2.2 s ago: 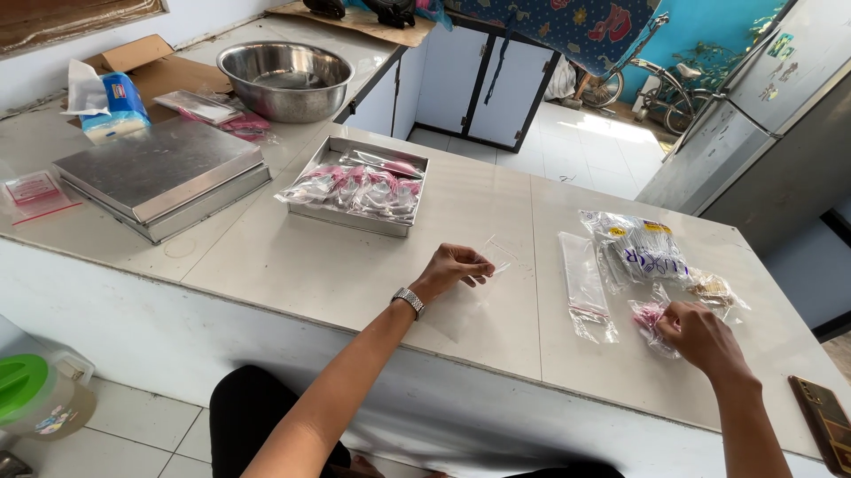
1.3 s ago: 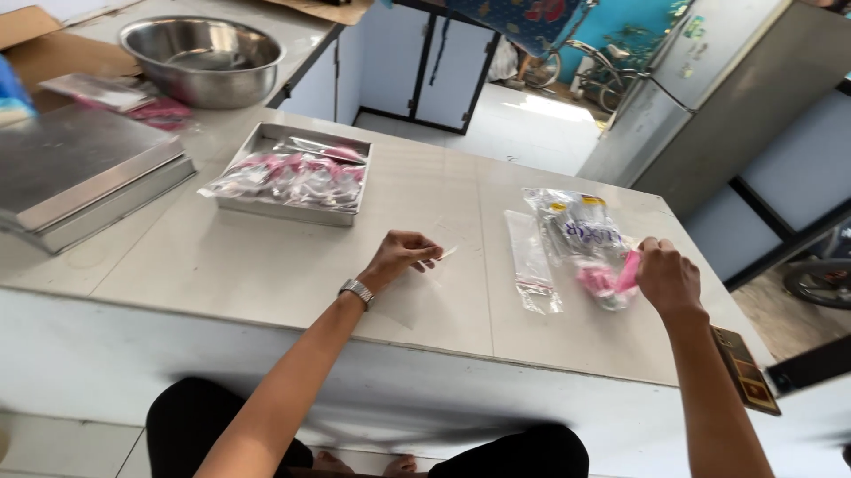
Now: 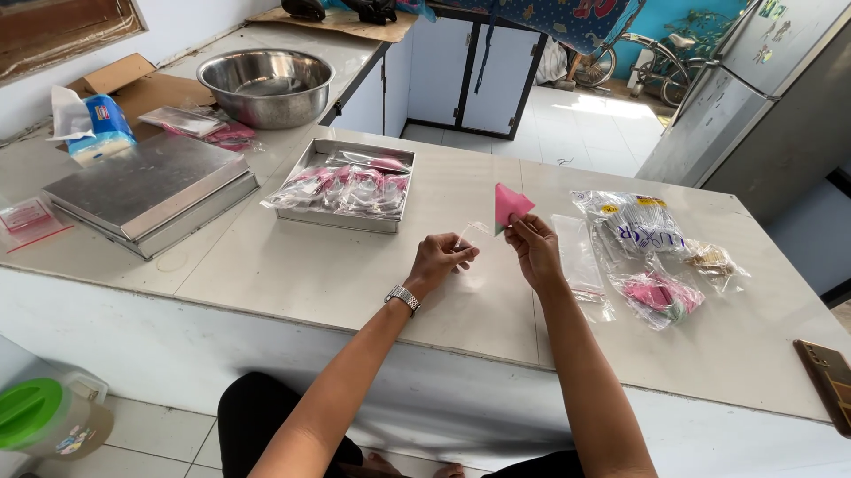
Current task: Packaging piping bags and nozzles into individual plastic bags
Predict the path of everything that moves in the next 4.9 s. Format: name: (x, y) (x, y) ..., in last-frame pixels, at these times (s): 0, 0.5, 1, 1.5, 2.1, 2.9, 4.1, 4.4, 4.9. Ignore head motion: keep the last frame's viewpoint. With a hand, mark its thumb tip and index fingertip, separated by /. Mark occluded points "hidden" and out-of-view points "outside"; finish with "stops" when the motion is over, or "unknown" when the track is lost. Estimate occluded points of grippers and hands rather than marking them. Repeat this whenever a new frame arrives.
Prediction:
small clear plastic sleeve: (472, 250) (465, 264) (466, 264) (466, 265) (468, 265) (473, 265) (466, 270) stops
folded pink and green napkin: (509, 207) (497, 213) (496, 215) (488, 219) (481, 229) (483, 236) (484, 245) stops
right hand: (514, 218)/(517, 218) (498, 227)/(507, 228) (496, 228)/(503, 227) (491, 232)/(497, 230) (487, 239)/(485, 241) (480, 248)/(480, 252) (586, 240)/(595, 254) (601, 243)/(603, 238) (609, 214)/(600, 206)

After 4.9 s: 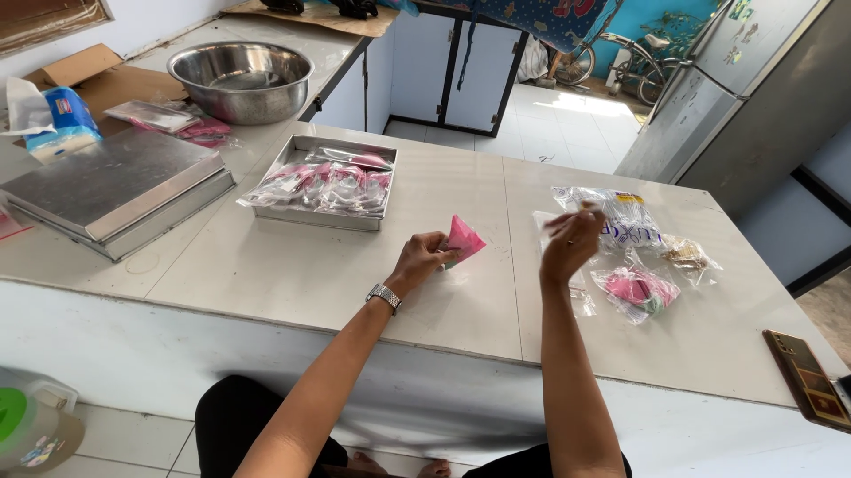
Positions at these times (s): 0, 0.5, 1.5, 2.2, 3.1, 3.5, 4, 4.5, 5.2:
small clear plastic sleeve: (445, 268) (445, 266) (446, 260) (432, 283) (432, 294) (431, 293) (432, 294) (450, 277) (450, 278)
white plastic spoon: (572, 216) (537, 199) (531, 203) (527, 216) (503, 223) (521, 220) (515, 223) (496, 227) (516, 218)
right hand: (587, 210)/(578, 202) (537, 209)/(532, 195) (541, 204)/(537, 212) (537, 205)/(542, 200) (510, 211)/(512, 202) (544, 204)/(540, 195) (532, 206)/(528, 199) (505, 215)/(502, 210) (547, 205)/(538, 202)

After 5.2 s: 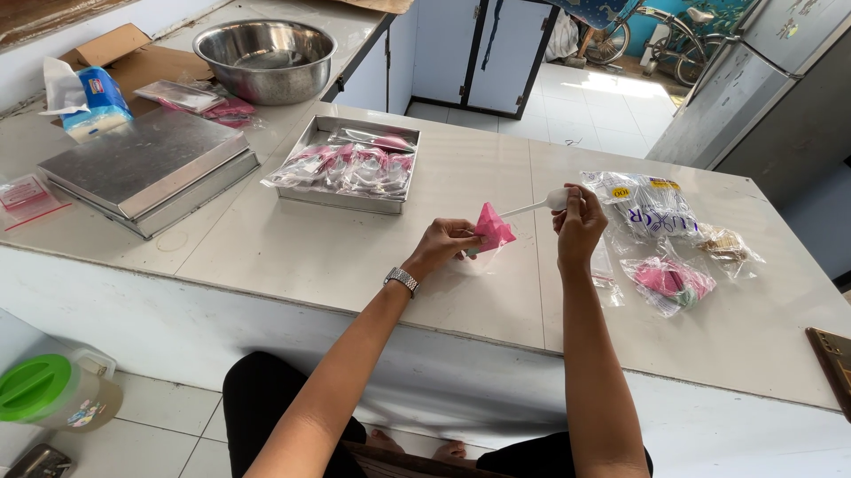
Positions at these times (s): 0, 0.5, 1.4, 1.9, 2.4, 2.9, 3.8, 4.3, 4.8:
folded pink and green napkin: (492, 230) (492, 229) (492, 230) (491, 231) (481, 238) (474, 254) (461, 266) stops
white plastic spoon: (543, 203) (548, 202) (542, 203) (525, 209) (504, 216) (494, 226) (477, 230) (469, 238) (461, 229)
left hand: (486, 241)/(483, 237) (484, 242)/(482, 237) (485, 242)/(484, 236) (483, 242)/(481, 239) (480, 242)/(477, 240) (487, 238)/(482, 239) (484, 233)/(482, 229) (483, 230)/(481, 228) (471, 212)/(468, 210)
right hand: (576, 190)/(567, 187) (584, 189)/(573, 184) (576, 189)/(566, 187) (549, 192)/(541, 190) (525, 202)/(514, 199) (510, 211)/(506, 205) (498, 204)/(492, 208) (479, 222)/(477, 217) (594, 195)/(603, 183)

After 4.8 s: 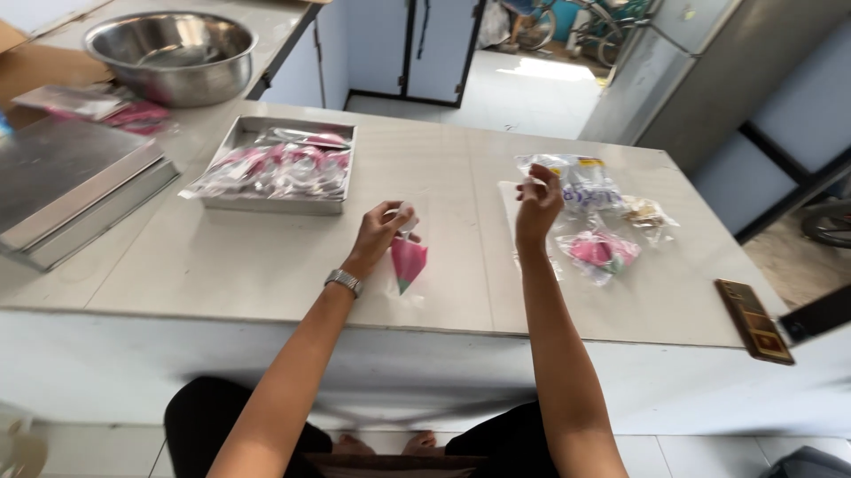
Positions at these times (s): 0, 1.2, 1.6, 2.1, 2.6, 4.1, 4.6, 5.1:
small clear plastic sleeve: (408, 259) (403, 243) (403, 242) (405, 243) stops
clear bag of toothpicks: (645, 214) (632, 218) (640, 209) (513, 150) (472, 176) (480, 179) (491, 187) (492, 193)
right hand: (529, 178)/(536, 166) (641, 228)/(641, 225) (657, 198)/(665, 201) (520, 143)/(520, 148) (472, 190)/(475, 189) (483, 186)/(484, 192) (483, 187)/(486, 189) (506, 173)/(502, 185)

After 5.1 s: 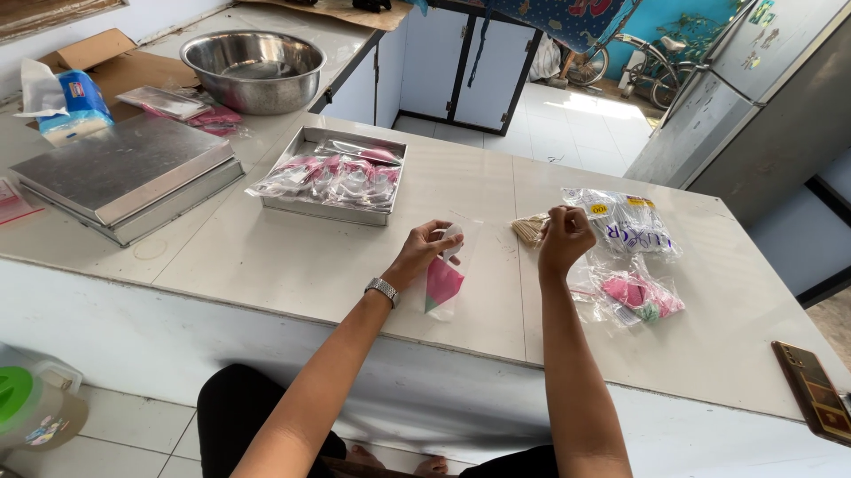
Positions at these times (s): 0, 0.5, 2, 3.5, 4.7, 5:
small clear plastic sleeve: (445, 275) (443, 279) (447, 270) (413, 142) (370, 149) (361, 150)
folded pink and green napkin: (443, 283) (440, 291) (443, 283) (422, 153) (388, 157) (381, 158)
white plastic spoon: (452, 244) (454, 251) (455, 240) (391, 126) (358, 143) (351, 147)
single toothpick: (566, 211) (495, 221) hidden hidden hidden hidden
left hand: (462, 233)/(458, 229) (470, 253)/(465, 239) (467, 235)/(463, 226) (394, 129)/(385, 123) (410, 122)/(412, 99) (473, 228)/(480, 198)
right hand: (555, 210)/(550, 222) (502, 212)/(511, 200) (490, 214)/(481, 218) (491, 216)/(482, 213) (472, 230)/(468, 234) (507, 214)/(513, 217)

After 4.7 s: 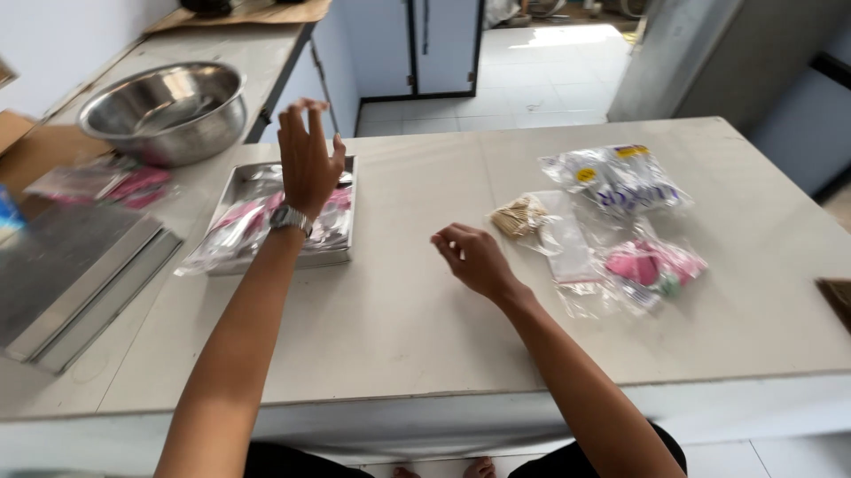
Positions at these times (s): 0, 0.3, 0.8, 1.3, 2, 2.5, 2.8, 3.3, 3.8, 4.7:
clear bag of pink napkins: (652, 263) (652, 263) (652, 263) (669, 255) (462, 220) (464, 213) (473, 201) (477, 208) (480, 221) (485, 221)
printed pack of plastic spoons: (618, 182) (618, 182) (618, 182) (618, 182) (618, 182) (606, 181) (601, 178) (595, 179) (513, 153) (409, 195)
left hand: (334, 135)/(325, 109) (438, 234)/(437, 199) (430, 253)/(426, 231) (431, 255)/(429, 236) (430, 257)/(437, 234) (471, 245)/(467, 227) (497, 235)/(493, 210) (494, 237)/(487, 202) (432, 180)/(429, 181) (432, 233)/(418, 200)
right hand: (435, 240)/(433, 244) (469, 212)/(478, 212) (499, 206)/(523, 188) (688, 259)/(687, 251) (533, 194)/(532, 183) (625, 185)/(679, 190) (611, 190)/(645, 191) (625, 186)/(634, 190) (546, 148)/(546, 152) (513, 251)/(503, 214)

